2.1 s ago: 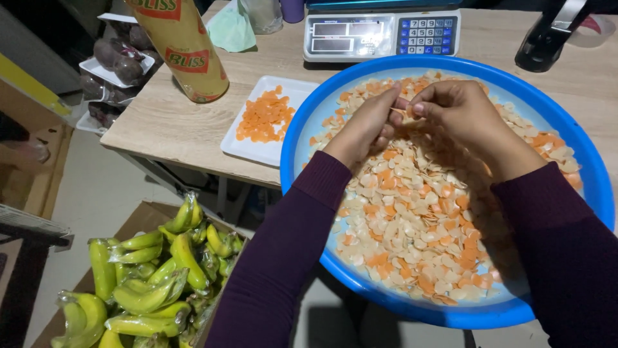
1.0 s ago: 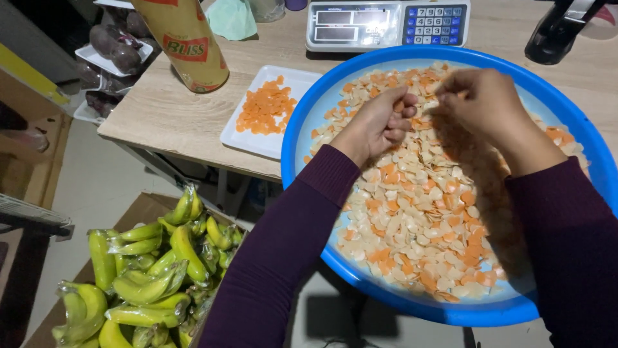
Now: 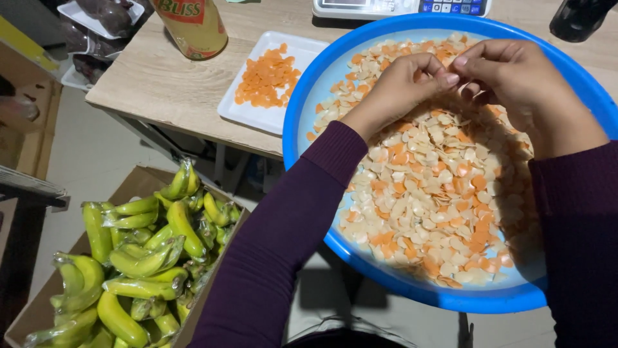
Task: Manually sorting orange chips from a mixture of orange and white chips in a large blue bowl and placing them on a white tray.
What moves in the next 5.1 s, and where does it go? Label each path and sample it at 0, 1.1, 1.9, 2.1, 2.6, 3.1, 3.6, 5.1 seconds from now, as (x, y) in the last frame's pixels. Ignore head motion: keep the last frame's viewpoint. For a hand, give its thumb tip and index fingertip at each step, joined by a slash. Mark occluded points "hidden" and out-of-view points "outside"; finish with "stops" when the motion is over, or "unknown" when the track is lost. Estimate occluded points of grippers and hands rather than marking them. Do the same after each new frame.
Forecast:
handful of orange chips: (425, 74) (385, 63) hidden hidden hidden (414, 90) hidden hidden
left hand: (460, 80)/(446, 84) (389, 43)/(396, 47) (407, 50)/(416, 52) (404, 99)/(392, 100) (416, 75)/(412, 81) (421, 58)/(426, 85) (370, 34)/(373, 49) (289, 29)/(298, 34)
right hand: (455, 63)/(455, 71) (474, 101)/(458, 101) (438, 105)/(434, 105) (413, 123)/(416, 123) (429, 86)/(427, 84) (434, 72)/(433, 70) (384, 131)/(373, 119) (396, 169)/(387, 162)

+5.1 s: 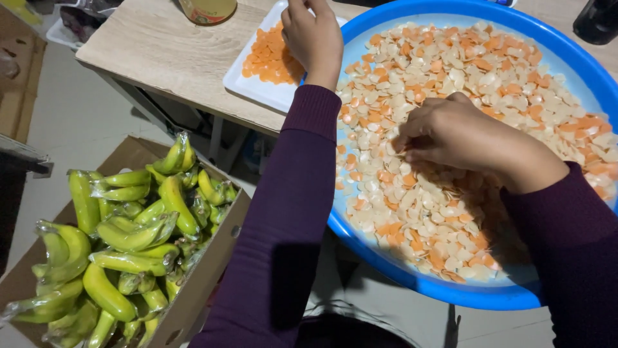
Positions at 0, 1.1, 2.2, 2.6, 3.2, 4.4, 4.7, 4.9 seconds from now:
left hand: outside/(318, 4) (392, 4)/(387, 29) (454, 66)/(455, 65) (449, 58)/(445, 61) outside/(307, 1) outside outside (432, 77)/(439, 65)
right hand: (409, 159)/(400, 151) (407, 144)/(404, 139) (447, 53)/(456, 59) (458, 55)/(456, 51) (525, 54)/(523, 53) (474, 134)/(469, 119) (532, 82)/(519, 77) (576, 61)/(581, 46)

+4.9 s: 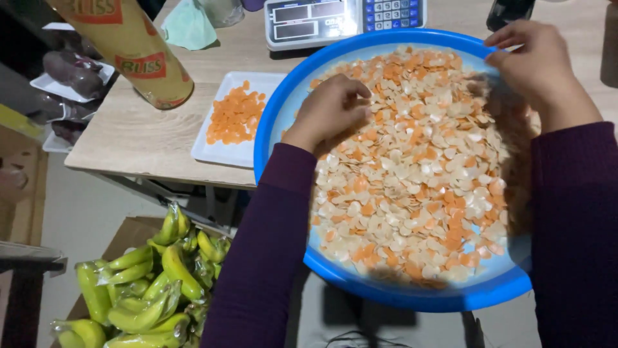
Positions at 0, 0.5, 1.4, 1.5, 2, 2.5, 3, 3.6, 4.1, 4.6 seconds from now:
left hand: (363, 106)/(366, 96) (377, 74)/(382, 65) (363, 102)/(370, 96) (359, 123)/(364, 116) (355, 124)/(364, 117) (327, 102)/(328, 86) (315, 99)/(311, 90) (237, 67)/(238, 76) (312, 139)/(318, 123) (361, 134)/(370, 124)
right hand: (487, 60)/(485, 47) (518, 71)/(507, 60) (501, 83)/(493, 80) (501, 85)/(493, 81) (502, 83)/(494, 85) (498, 82)/(495, 82) (499, 82)/(495, 82) (495, 83)/(491, 81) (493, 82)/(491, 80) (491, 76)/(490, 80)

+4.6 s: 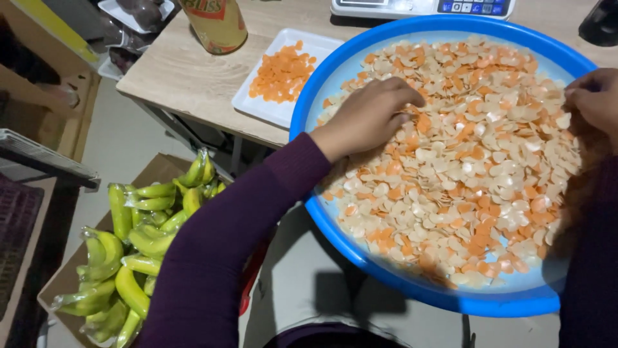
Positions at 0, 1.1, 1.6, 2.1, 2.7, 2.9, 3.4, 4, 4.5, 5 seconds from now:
small orange chip: hidden hidden hidden hidden hidden hidden hidden (423, 90) (424, 87) (378, 48)
left hand: (411, 115)/(423, 106) (361, 62)/(365, 50) (369, 75)/(376, 68) (403, 86)/(405, 90) (395, 73)/(399, 70) (397, 73)/(400, 68) (408, 78)/(399, 75) (418, 89)/(427, 81) (423, 85)/(425, 91) (378, 45)/(374, 53)
right hand: (568, 86)/(566, 91) (564, 89)/(567, 94) (569, 90)/(567, 95) (567, 92)/(564, 96) (514, 68)/(505, 61) (424, 119)/(414, 110) (448, 100)/(437, 93) (430, 80)/(432, 79) (429, 77)/(428, 74) (415, 109)/(410, 106)

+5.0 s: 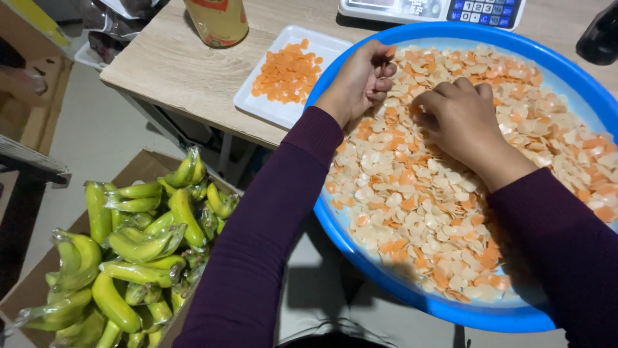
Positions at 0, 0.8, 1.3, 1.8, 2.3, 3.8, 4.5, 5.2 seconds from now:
small orange chip: (391, 51) hidden hidden (332, 20) (425, 90) hidden hidden hidden
left hand: (391, 48)/(387, 56) (435, 56)/(422, 77) (415, 48)/(415, 51) (321, 13)/(330, 24) (429, 74)/(425, 86) (336, 43)/(332, 29) (154, 59)/(111, 57) (305, 47)/(284, 42)
right hand: (423, 116)/(417, 112) (434, 83)/(436, 84) (449, 80)/(450, 68) (503, 62)/(507, 52) (467, 81)/(464, 76) (467, 132)/(460, 129) (474, 123)/(469, 129) (469, 123)/(470, 124)

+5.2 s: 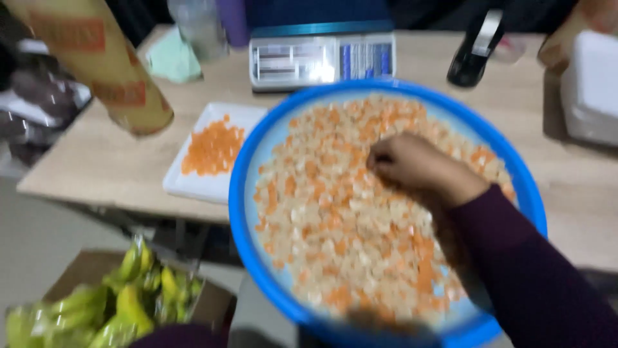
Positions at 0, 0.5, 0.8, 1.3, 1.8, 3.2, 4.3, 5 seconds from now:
small orange chip: hidden hidden hidden (361, 145) (332, 129) (357, 155) (204, 110) hidden
left hand: (217, 134)/(196, 134) (307, 115)/(293, 109) (348, 101)/(337, 90) (369, 149)/(362, 135) (335, 130)/(334, 131) (355, 154)/(355, 156) (206, 115)/(220, 114) (250, 125)/(240, 115)
right hand: (374, 170)/(376, 169) (375, 173)/(379, 174) (377, 173)/(380, 172) (368, 150)/(363, 143) (371, 196)/(374, 182) (372, 159)/(369, 161) (444, 98)/(444, 93) (477, 132)/(475, 112)

